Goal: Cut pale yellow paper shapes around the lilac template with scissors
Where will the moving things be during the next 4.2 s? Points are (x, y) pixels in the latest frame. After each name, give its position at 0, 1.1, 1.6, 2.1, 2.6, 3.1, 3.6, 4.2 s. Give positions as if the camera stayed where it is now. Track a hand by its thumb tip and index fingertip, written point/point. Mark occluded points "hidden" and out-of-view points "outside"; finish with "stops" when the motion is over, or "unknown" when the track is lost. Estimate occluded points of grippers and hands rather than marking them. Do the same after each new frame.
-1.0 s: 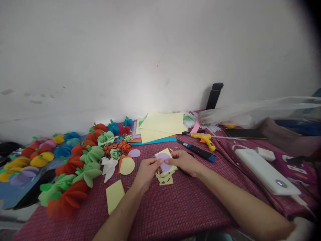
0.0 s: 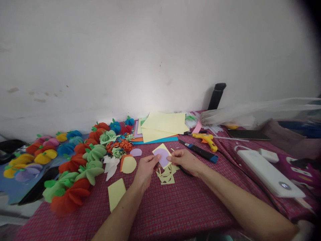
pale yellow paper with lilac template: (162, 156) (164, 156) (165, 154) (165, 155) (165, 155) (165, 156) (168, 160) (168, 160)
right hand: (168, 158)/(172, 164) (166, 165)/(165, 167) (167, 163)/(165, 163) (167, 166)/(166, 165) (167, 166)/(166, 165) (166, 163)/(164, 163) (167, 159)/(164, 160) (167, 160)/(163, 160)

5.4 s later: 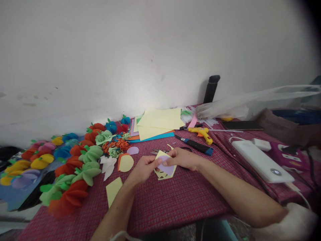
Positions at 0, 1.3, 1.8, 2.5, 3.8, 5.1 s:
pale yellow paper with lilac template: (166, 164) (157, 160) (153, 157) (153, 157) (157, 155) (157, 155)
left hand: (162, 160)/(163, 169) (161, 159)/(163, 158) (156, 155)/(158, 154) (157, 156)/(160, 154) (149, 147)/(158, 152) (150, 148)/(159, 153)
right hand: (164, 165)/(162, 167) (161, 166)/(165, 170) (164, 163)/(164, 167) (164, 161)/(164, 165) (164, 159)/(168, 163) (164, 159)/(168, 163)

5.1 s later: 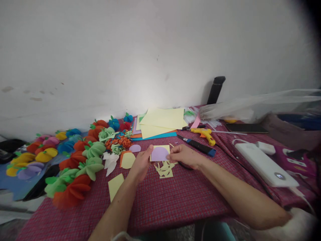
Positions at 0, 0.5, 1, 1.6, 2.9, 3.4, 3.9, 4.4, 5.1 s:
pale yellow paper with lilac template: (160, 153) (159, 154) (155, 150) (156, 150) (154, 150) (150, 148) (148, 148) (152, 138) (154, 141)
black-handled scissors: (185, 165) (185, 165) (185, 165) (185, 165) (185, 165) (175, 156) (176, 158) (191, 163) (178, 167)
left hand: (153, 146)/(162, 151) (162, 156)/(164, 158) (158, 152)/(159, 153) (160, 152)/(161, 154) (160, 152)/(159, 151) (155, 150)/(152, 146) (153, 149)/(151, 145) (160, 138)/(155, 133) (161, 141)/(159, 139)
right hand: (167, 158)/(171, 162) (167, 159)/(171, 162) (167, 154)/(167, 150) (164, 154)/(165, 161) (164, 156)/(164, 162) (185, 168)/(178, 158) (185, 165)/(179, 153) (188, 174)/(182, 166) (177, 179)/(171, 162)

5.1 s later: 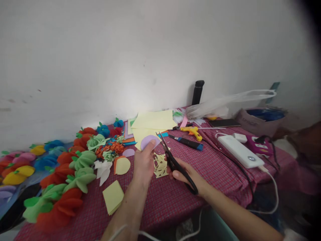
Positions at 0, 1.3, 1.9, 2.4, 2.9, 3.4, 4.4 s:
pale yellow paper with lilac template: (148, 142) (150, 143) (150, 144) (154, 144) (156, 145) (156, 145) (161, 148)
black-handled scissors: (173, 163) (174, 162) (175, 162) (179, 164) (180, 163) (183, 163) (192, 163)
left hand: (155, 141)/(153, 140) (158, 142)/(155, 140) (158, 142)/(155, 141) (159, 144)/(159, 142) (162, 145)/(161, 142) (163, 146)/(161, 141) (168, 150)/(167, 145)
right hand: (173, 173)/(166, 160) (173, 173)/(167, 165) (175, 173)/(172, 171) (180, 174)/(172, 163) (180, 172)/(172, 163) (182, 172)/(175, 165) (195, 173)/(185, 166)

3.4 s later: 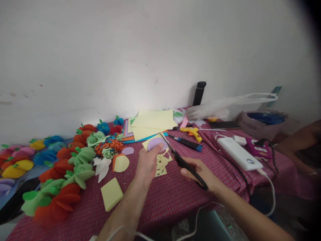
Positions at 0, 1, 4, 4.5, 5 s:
pale yellow paper with lilac template: (156, 144) (160, 147) (169, 155) stops
black-handled scissors: (182, 163) (191, 163) hidden (197, 159) (197, 158)
left hand: (163, 145)/(161, 140) (167, 149)/(166, 145) (175, 159)/(175, 156) stops
right hand: (181, 172)/(174, 164) (193, 173)/(184, 166) unknown

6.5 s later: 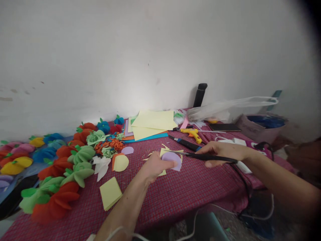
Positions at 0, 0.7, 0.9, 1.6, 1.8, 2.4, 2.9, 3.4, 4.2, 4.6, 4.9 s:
pale yellow paper with lilac template: (171, 160) (172, 161) (171, 161) (171, 161) (172, 163) (174, 162) (170, 152) (169, 152) (163, 152) stops
black-handled scissors: hidden (204, 158) (205, 158) (182, 146) (177, 148) (176, 148) (181, 138) (180, 141) (193, 156) (201, 173) (196, 170)
left hand: (176, 165)/(177, 162) (176, 166)/(178, 164) (175, 165)/(176, 163) (175, 165)/(174, 164) (175, 167)/(173, 167) (176, 167)/(174, 167) (169, 146)/(171, 143) (171, 147)/(171, 145) (165, 146)/(164, 145) stops

